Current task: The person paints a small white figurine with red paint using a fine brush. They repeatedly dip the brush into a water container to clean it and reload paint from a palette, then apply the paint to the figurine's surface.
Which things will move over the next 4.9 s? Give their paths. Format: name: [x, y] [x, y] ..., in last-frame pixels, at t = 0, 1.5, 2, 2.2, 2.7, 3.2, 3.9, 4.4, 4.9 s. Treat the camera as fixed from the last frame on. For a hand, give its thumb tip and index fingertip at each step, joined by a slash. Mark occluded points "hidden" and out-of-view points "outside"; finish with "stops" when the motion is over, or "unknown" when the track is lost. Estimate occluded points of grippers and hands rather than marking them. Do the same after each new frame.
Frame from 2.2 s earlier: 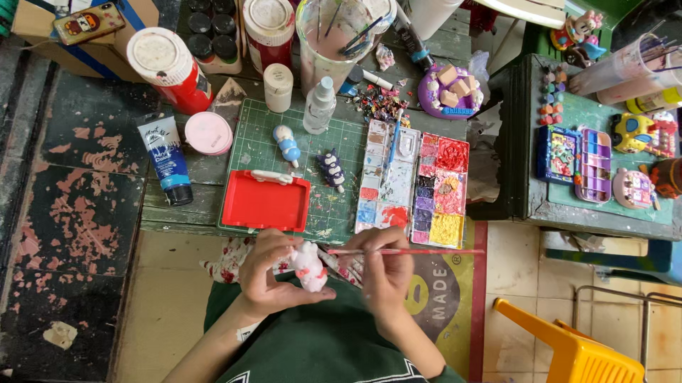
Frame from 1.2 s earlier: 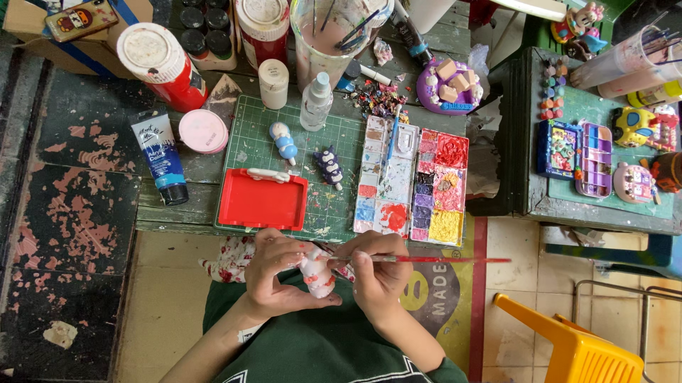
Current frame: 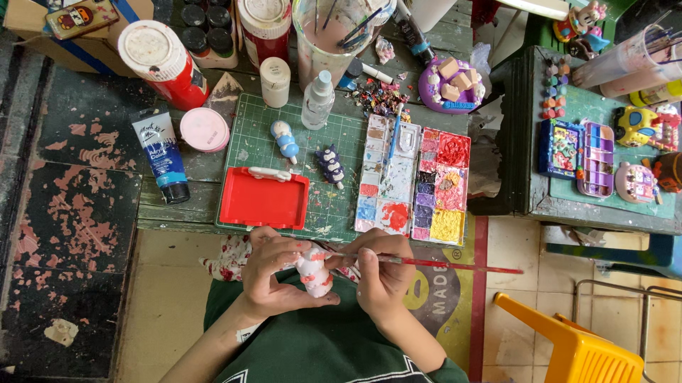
small white figurine with red details: [314, 270] [314, 272] [313, 270] [303, 267] [304, 279] stops
red-handled fine paintbrush: [423, 263] [423, 267] [425, 267] [429, 260] [423, 302] [421, 301] [419, 303] [424, 299] [423, 295]
left hand: [335, 302]/[295, 254] [335, 303]/[296, 254] [336, 303]/[295, 247] [309, 325]/[298, 223] [291, 334]/[305, 235] [294, 337]/[306, 234] [296, 340]/[306, 237] [293, 337]/[304, 234] [290, 337]/[308, 238]
right hand: [365, 249]/[367, 247] [367, 251]/[369, 249] [366, 250]/[366, 250] [381, 249]/[381, 246] [366, 267]/[367, 265] [361, 267]/[363, 266] [360, 269]/[360, 266] [368, 266]/[371, 262] [370, 268]/[372, 262]

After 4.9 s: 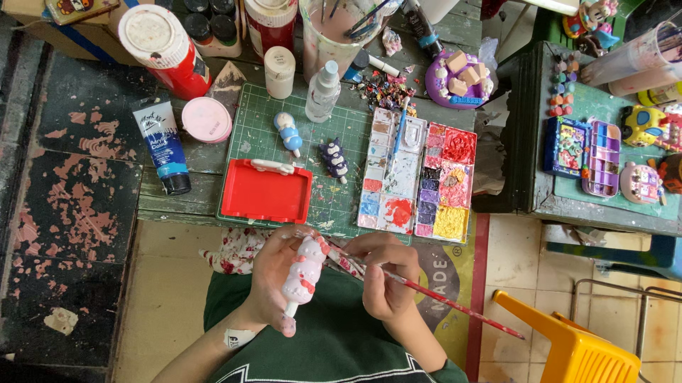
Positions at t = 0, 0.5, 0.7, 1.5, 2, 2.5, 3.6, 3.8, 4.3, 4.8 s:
small white figurine with red details: [304, 271] [300, 268] [295, 255] [297, 252] [297, 253] [297, 254] [297, 254] [296, 254] [298, 252] [317, 276]
red-handled fine paintbrush: [425, 292] [434, 292] [431, 278] [426, 282] [428, 283] [425, 284] [420, 291] [422, 289] [422, 293] [431, 261]
left hand: [291, 331]/[309, 232] [273, 321]/[311, 227] [241, 288]/[321, 234] [245, 282]/[319, 231] [245, 282]/[323, 234] [248, 287]/[321, 231] [252, 283]/[319, 231] [250, 285]/[319, 229] [253, 286]/[318, 228] [333, 315]/[299, 248]
right hand: [372, 264]/[375, 257] [398, 264]/[400, 259] [384, 254]/[386, 248] [353, 250]/[357, 247] [361, 247]/[364, 244] [357, 250]/[360, 247] [356, 253]/[352, 251] [362, 252]/[357, 250] [363, 252]/[359, 250] [381, 244]/[381, 242]

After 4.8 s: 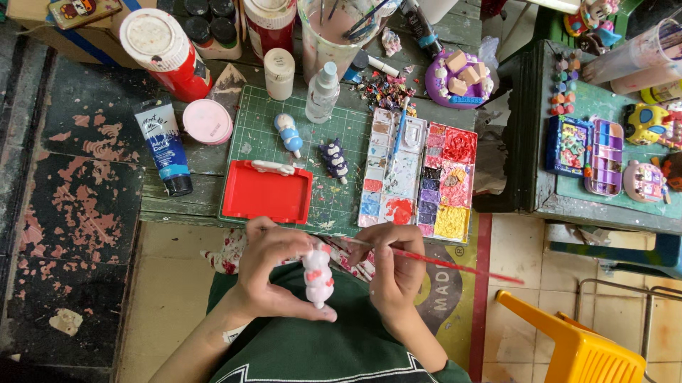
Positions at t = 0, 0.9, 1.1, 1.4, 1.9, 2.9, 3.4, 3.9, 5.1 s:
small white figurine with red details: [318, 277] [324, 253] [326, 250] [326, 249] [324, 249] [322, 250] [331, 263] [329, 271] [323, 272]
red-handled fine paintbrush: [432, 261] [437, 302] [436, 299] [440, 290] [442, 290] [445, 305] [452, 296] [437, 304] [432, 296]
left hand: [334, 315]/[300, 248] [323, 260]/[331, 265] [319, 259]/[330, 260] [318, 256]/[330, 257] [318, 265]/[338, 262] [319, 268]/[341, 260] [328, 274]/[333, 266] [332, 289]/[324, 261] [328, 295]/[317, 256]
right hand: [382, 244]/[382, 242] [377, 263]/[379, 257] [377, 260]/[379, 256] [383, 255]/[385, 250] [381, 255]/[386, 248] [378, 258]/[381, 255] [400, 260]/[404, 253] [377, 267]/[383, 260] [378, 258]/[380, 256]

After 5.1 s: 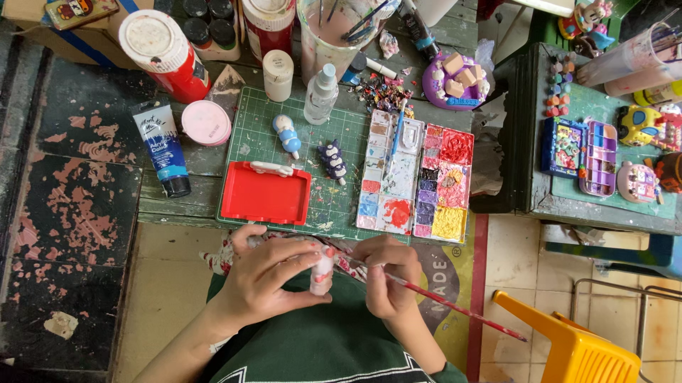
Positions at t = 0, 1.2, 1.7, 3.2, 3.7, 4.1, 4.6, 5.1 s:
small white figurine with red details: [322, 272] [314, 276] [314, 276] [322, 252] [318, 251] [317, 257] [313, 259] [313, 262]
red-handled fine paintbrush: [430, 296] [426, 291] [426, 298] [430, 303] [433, 316] [442, 291] [445, 287] [447, 272]
left hand: [327, 296]/[316, 256] [318, 323]/[305, 243] [319, 321]/[306, 243] [309, 263]/[327, 260] [313, 269]/[332, 256] [314, 270]/[329, 269] [316, 278]/[329, 275] [318, 279]/[329, 278]

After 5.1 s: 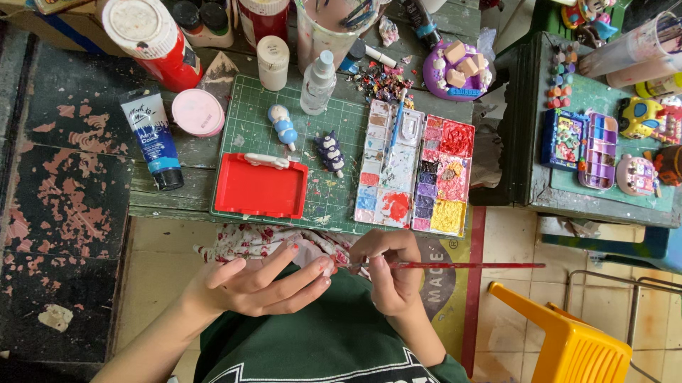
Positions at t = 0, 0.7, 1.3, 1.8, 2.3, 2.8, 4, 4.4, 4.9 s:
small white figurine with red details: [310, 256] [300, 239] [307, 232] [321, 243] [327, 258] [310, 259] [309, 266] [310, 264] [313, 258]
red-handled fine paintbrush: [445, 266] [384, 253] [354, 270] [380, 268] [381, 270] [437, 283] [424, 299] [426, 298] [429, 293]
left hand: [315, 273]/[327, 272] [302, 244]/[302, 236] [307, 235]/[317, 236] [320, 253]/[304, 225] [326, 259]/[308, 250] [314, 259]/[298, 249] [320, 260]/[301, 251] [320, 258]/[303, 249] [323, 260]/[304, 247]
right hand: [375, 255]/[375, 249] [355, 234]/[359, 228] [312, 249]/[343, 236] [333, 248]/[355, 237] [335, 260]/[360, 250] [399, 251]/[386, 243] [360, 271]/[369, 266] [358, 270]/[366, 269] [365, 269]/[374, 262]

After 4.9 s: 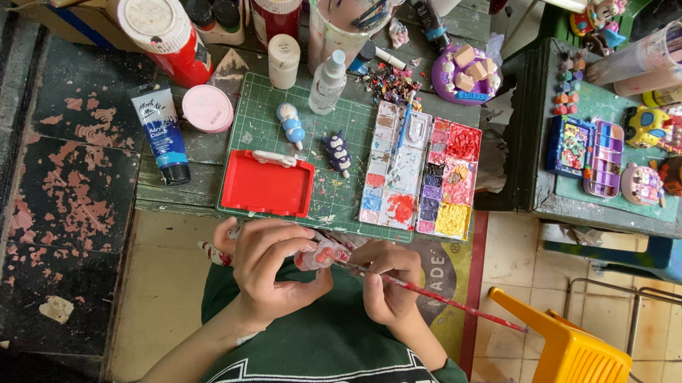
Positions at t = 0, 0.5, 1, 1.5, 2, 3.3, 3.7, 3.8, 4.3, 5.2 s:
red-handled fine paintbrush: [432, 296] [434, 296] [437, 286] [444, 285] [443, 296] [441, 267] [430, 299] [427, 300] [430, 296] [421, 322]
left hand: [326, 260]/[309, 245] [324, 257]/[309, 247] [326, 255]/[311, 246] [324, 250]/[316, 244] [327, 251]/[314, 241] [324, 257]/[310, 234] [322, 269]/[314, 241] [321, 270]/[313, 242] [320, 273]/[317, 245] [322, 267]/[314, 241]
right hand: [368, 269]/[378, 263] [366, 266]/[378, 260] [370, 260]/[380, 253] [370, 262]/[382, 255] [361, 261]/[369, 263] [380, 250]/[390, 242] [366, 268]/[381, 257] [364, 265]/[379, 256] [366, 266]/[382, 256] [355, 269]/[362, 272]

